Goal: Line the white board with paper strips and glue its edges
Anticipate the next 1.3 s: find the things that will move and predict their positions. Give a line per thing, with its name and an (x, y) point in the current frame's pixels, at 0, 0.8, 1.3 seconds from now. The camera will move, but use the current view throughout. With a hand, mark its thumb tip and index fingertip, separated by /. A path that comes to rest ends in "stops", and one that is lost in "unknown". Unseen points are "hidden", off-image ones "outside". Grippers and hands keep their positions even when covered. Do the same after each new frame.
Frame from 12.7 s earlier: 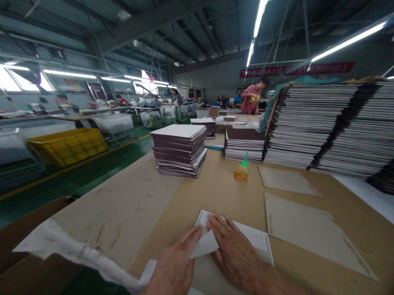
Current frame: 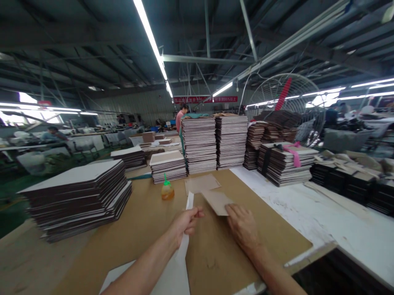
white paper strip: (188, 209) outside outside
grey cardboard sheet: (219, 202) (179, 249) outside
left hand: (197, 209)/(200, 212) (98, 281)/(110, 285) outside

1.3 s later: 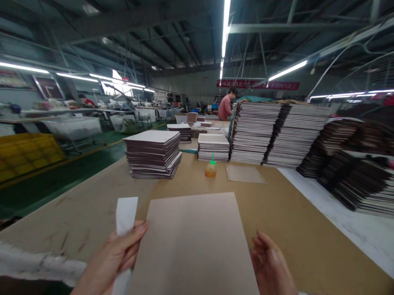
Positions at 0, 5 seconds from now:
white paper strip: (126, 225) (162, 238)
left hand: (149, 225)/(144, 227) (160, 239)/(166, 229)
right hand: (262, 246)/(256, 238) (223, 243)/(222, 234)

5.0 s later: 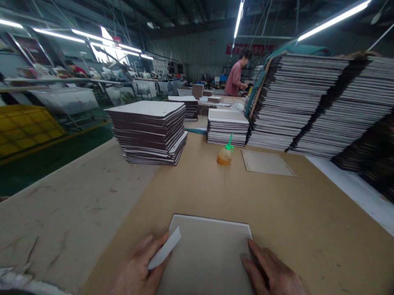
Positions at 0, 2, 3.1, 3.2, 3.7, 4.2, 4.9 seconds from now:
white paper strip: (165, 248) (220, 285) (220, 290) stops
grey cardboard sheet: (208, 258) outside stops
glue bottle with green nozzle: (225, 155) (220, 185) (199, 223) (199, 223) (190, 224) (188, 227) (194, 225)
left hand: (163, 251)/(170, 233) outside/(216, 289) outside/(218, 289) outside/(218, 289) outside/(220, 288) outside/(222, 286) outside/(224, 283)
right hand: (250, 263)/(245, 245) (218, 200)/(219, 185) (199, 238)/(197, 224) (200, 237)/(196, 227) (191, 236)/(190, 229) (188, 239)/(192, 232) (196, 236)/(196, 229)

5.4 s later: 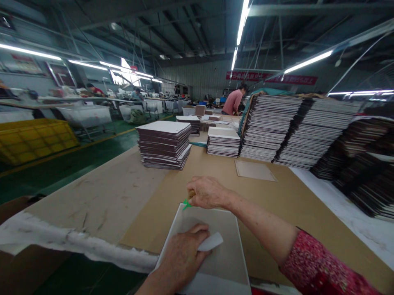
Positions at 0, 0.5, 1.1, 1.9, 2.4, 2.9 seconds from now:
glue bottle with green nozzle: (191, 197) (193, 198) (193, 198) (213, 199) (219, 201) (246, 204)
right hand: (192, 202)/(193, 199) (195, 201)/(195, 198) (196, 200)/(195, 198) (215, 203)/(217, 201) (220, 206)/(224, 202) (246, 211)/(253, 209)

